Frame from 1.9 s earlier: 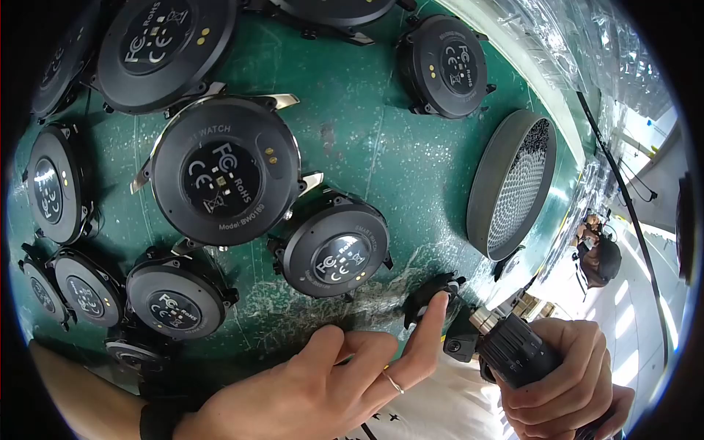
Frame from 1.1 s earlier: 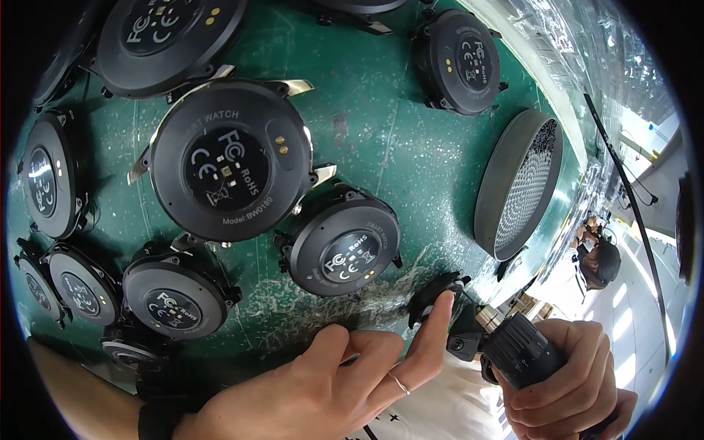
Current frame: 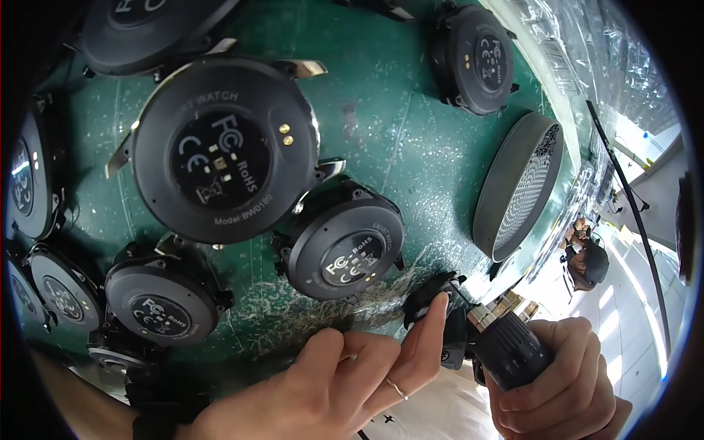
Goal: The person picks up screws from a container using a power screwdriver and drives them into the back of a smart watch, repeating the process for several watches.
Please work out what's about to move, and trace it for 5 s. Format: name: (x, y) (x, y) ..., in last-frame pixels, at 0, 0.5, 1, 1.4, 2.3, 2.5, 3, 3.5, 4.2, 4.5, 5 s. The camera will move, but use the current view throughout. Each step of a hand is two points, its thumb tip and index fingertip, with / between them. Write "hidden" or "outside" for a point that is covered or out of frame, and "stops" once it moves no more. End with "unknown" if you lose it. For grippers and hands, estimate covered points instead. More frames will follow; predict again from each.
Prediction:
black power screwdriver: (539, 383) (577, 381) (624, 319) (622, 315) (575, 376) (567, 370) (569, 368) (556, 366) (560, 364) (569, 370) (633, 301)
black smart watch case: (429, 297) (427, 287) (409, 269) (411, 271) (410, 279) (409, 282) (416, 286) (425, 288) (427, 286) (418, 283) (377, 297)
left hand: (365, 356)/(418, 315) (369, 349)/(417, 309) (348, 337)/(401, 300) (362, 337)/(416, 300) (340, 331)/(415, 296) (349, 331)/(419, 301) (385, 314)/(454, 249) (355, 332)/(432, 305) (370, 336)/(430, 305) (394, 329)/(445, 257) (328, 375)/(386, 336)

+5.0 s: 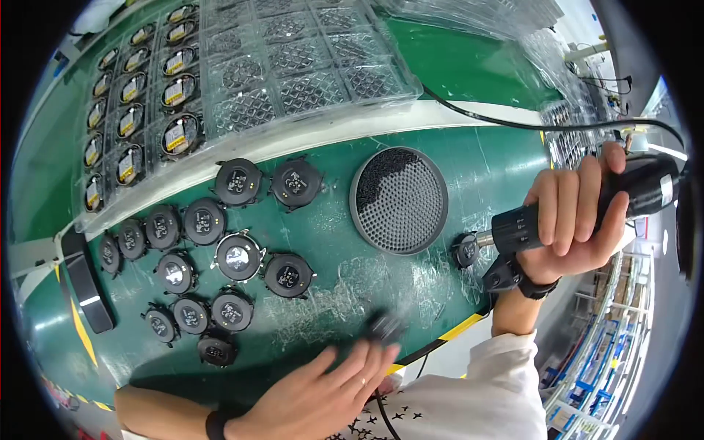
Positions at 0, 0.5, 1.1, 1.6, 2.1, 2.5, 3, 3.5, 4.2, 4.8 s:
black power screwdriver: (577, 207) (593, 211) (556, 211) (529, 209) (498, 344) (469, 330) (454, 329) (461, 328) (524, 247) (526, 248)
black smart watch case: (384, 327) hidden hidden hidden (496, 224) stops
black smart watch case: (296, 183) (309, 173) (358, 295) (366, 301) (380, 302) (371, 304) (371, 302) (372, 305) (365, 308) (359, 308)
left hand: (345, 382)/(379, 347) (328, 303)/(335, 222) (325, 385)/(370, 349) (303, 368)/(354, 334) (306, 364)/(352, 327) (325, 385)/(352, 331) (315, 382)/(358, 331) (310, 379)/(361, 334) (295, 367)/(334, 325) (327, 372)/(358, 331)
right hand: (630, 196)/(615, 157) (660, 264)/(610, 103) (636, 273)/(561, 166) (632, 268)/(553, 166) (525, 418)/(565, 387) (510, 376)/(507, 376) (492, 398)/(483, 390) (534, 386)/(494, 382) (620, 298)/(570, 212) (616, 305)/(572, 214)

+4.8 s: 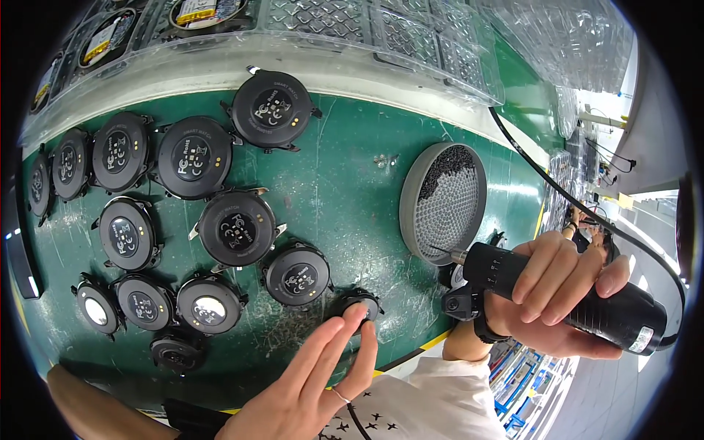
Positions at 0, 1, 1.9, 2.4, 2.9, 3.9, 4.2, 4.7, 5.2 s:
black power screwdriver: (563, 294) (495, 377) (478, 373) (512, 404) (550, 372) (475, 396) (471, 402) (478, 413) (480, 412)
left hand: (311, 378)/(356, 336) (316, 365)/(369, 335) (311, 368)/(367, 338) (327, 376)/(362, 342) (323, 381)/(351, 349) (306, 372)/(341, 338) (307, 359)/(342, 324) (307, 382)/(331, 340) (301, 381)/(333, 339)
right hand: (617, 356)/(613, 281) outside outside outside/(509, 439) (529, 412)/(527, 352) (458, 414)/(450, 362) (451, 418)/(450, 377) (456, 428)/(453, 394) (460, 420)/(457, 390)

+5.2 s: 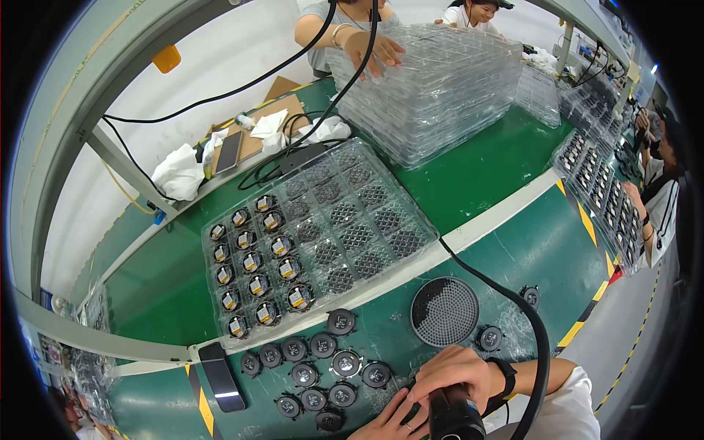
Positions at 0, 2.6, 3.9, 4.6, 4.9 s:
black power screwdriver: (453, 414) (467, 403) (458, 411) stops
right hand: (437, 418)/(410, 394) (440, 393)/(422, 383) (438, 415)/(417, 397) stops

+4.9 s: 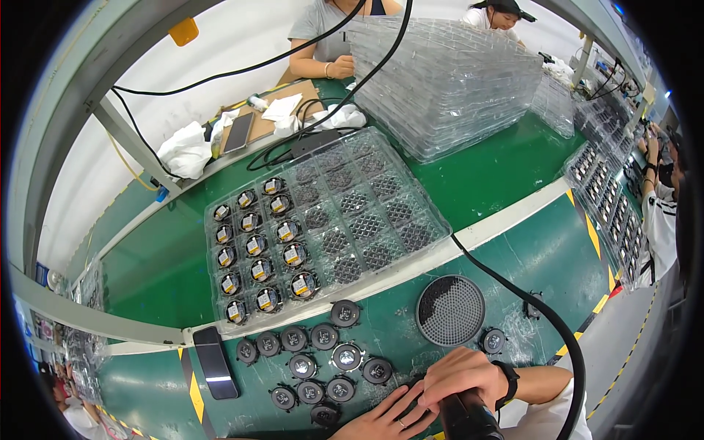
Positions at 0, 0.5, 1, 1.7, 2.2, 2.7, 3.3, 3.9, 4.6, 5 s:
right hand: (446, 416)/(421, 401) (445, 419)/(419, 398) (450, 417)/(424, 397) (447, 416)/(424, 398) (445, 414)/(425, 399) (446, 415)/(425, 398) (442, 404)/(423, 388) (434, 405)/(418, 386) (432, 404)/(422, 389) (434, 403)/(422, 392)

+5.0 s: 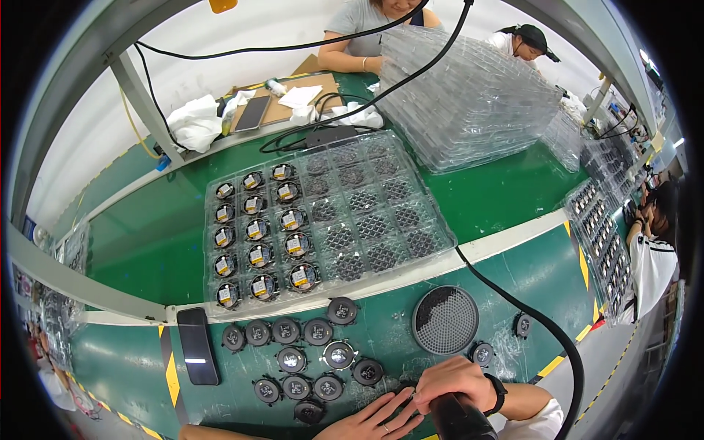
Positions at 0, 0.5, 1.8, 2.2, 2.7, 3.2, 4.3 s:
black power screwdriver: (458, 417) (459, 417) (458, 418) (459, 418) (456, 419) (460, 420) (504, 342)
right hand: (429, 407)/(418, 396) (431, 412)/(421, 396) (430, 413)/(419, 396) (431, 414)/(420, 398) (426, 414)/(416, 399) (428, 417)/(422, 400) (492, 339)/(512, 316)

